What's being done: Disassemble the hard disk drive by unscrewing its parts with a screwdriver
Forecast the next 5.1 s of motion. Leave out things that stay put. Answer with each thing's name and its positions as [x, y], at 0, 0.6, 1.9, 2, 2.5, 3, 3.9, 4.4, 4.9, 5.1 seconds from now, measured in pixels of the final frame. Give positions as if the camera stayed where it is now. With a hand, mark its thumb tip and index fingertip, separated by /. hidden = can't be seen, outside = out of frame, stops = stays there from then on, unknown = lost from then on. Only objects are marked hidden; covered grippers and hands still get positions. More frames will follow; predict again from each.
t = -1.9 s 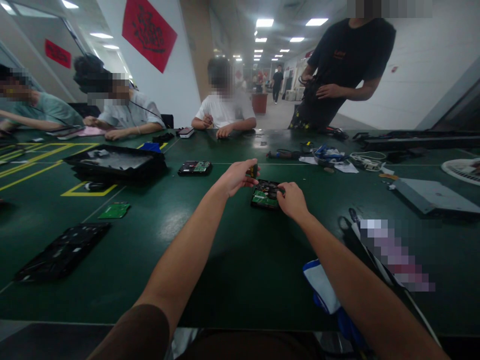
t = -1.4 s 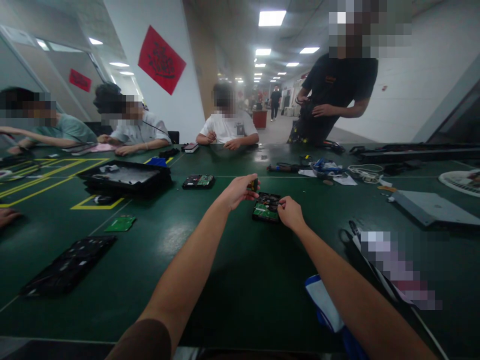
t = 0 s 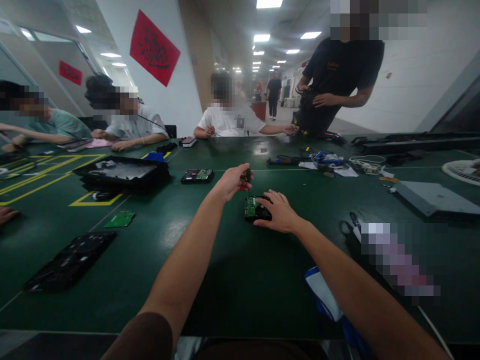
black and yellow screwdriver: [247, 177] [247, 179] [244, 179] [244, 178] [253, 184] [253, 187] [248, 181] stops
left hand: [249, 164]/[253, 173] [249, 166]/[253, 175] [242, 165]/[248, 175] [243, 165]/[249, 175] [256, 169]/[258, 179] [259, 173]/[263, 182] [252, 167]/[253, 174] stops

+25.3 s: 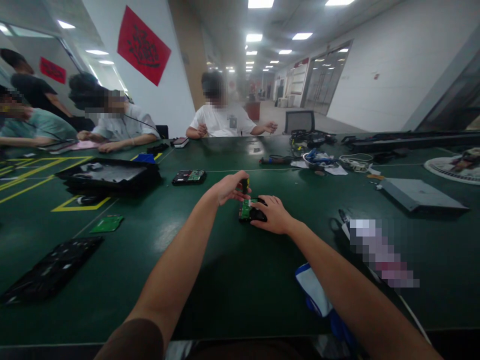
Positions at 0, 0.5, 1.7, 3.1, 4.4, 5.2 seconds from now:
black and yellow screwdriver: [245, 187] [243, 186] [242, 183] [241, 184] [235, 182] [235, 181]
left hand: [249, 175]/[250, 183] [246, 174]/[248, 182] [245, 173]/[247, 178] [244, 171]/[247, 174] [237, 179]/[240, 169] [236, 178]/[238, 166]

